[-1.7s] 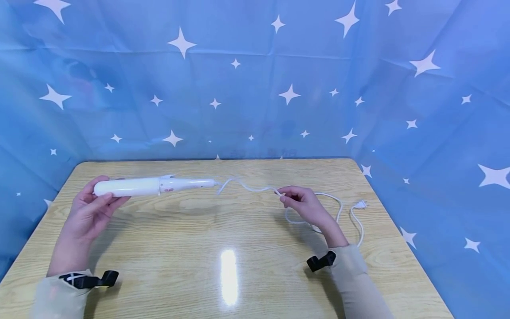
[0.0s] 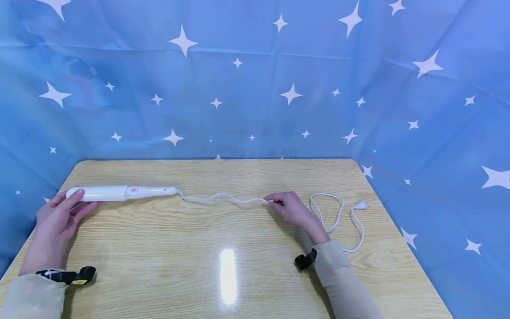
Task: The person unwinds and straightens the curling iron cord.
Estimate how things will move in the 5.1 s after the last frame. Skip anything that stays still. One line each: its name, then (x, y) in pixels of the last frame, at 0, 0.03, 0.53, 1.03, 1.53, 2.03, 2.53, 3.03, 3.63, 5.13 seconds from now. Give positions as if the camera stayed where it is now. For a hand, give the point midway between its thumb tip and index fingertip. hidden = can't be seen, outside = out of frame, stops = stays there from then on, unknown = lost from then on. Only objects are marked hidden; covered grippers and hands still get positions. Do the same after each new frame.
white curling iron: (124, 193) (123, 193) (128, 202) (130, 203) (134, 198) (135, 197) (123, 195) stops
white power cord with plug: (279, 206) (279, 206) (279, 205) (273, 205) (273, 206) (274, 207) (275, 215) stops
left hand: (85, 188) (85, 188) (84, 191) (90, 189) (126, 191) (145, 199) (135, 196) stops
right hand: (272, 202) (271, 202) (271, 203) (264, 201) (265, 204) (265, 206) (275, 204) (311, 201) (319, 212) (329, 187)

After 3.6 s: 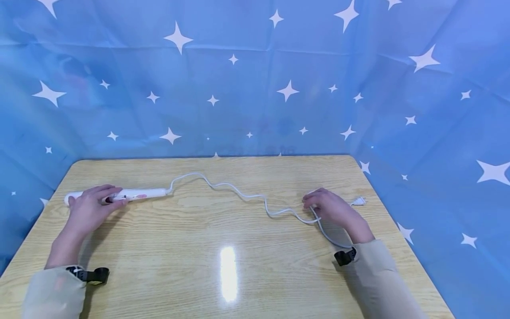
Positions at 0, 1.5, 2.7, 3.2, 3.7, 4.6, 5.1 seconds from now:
white power cord with plug: (275, 214) (272, 212) (283, 178) (284, 180) (284, 180) (288, 183) (288, 184)
right hand: (317, 208) (327, 184) (357, 184) (327, 187) (305, 200) (332, 188) (343, 186)

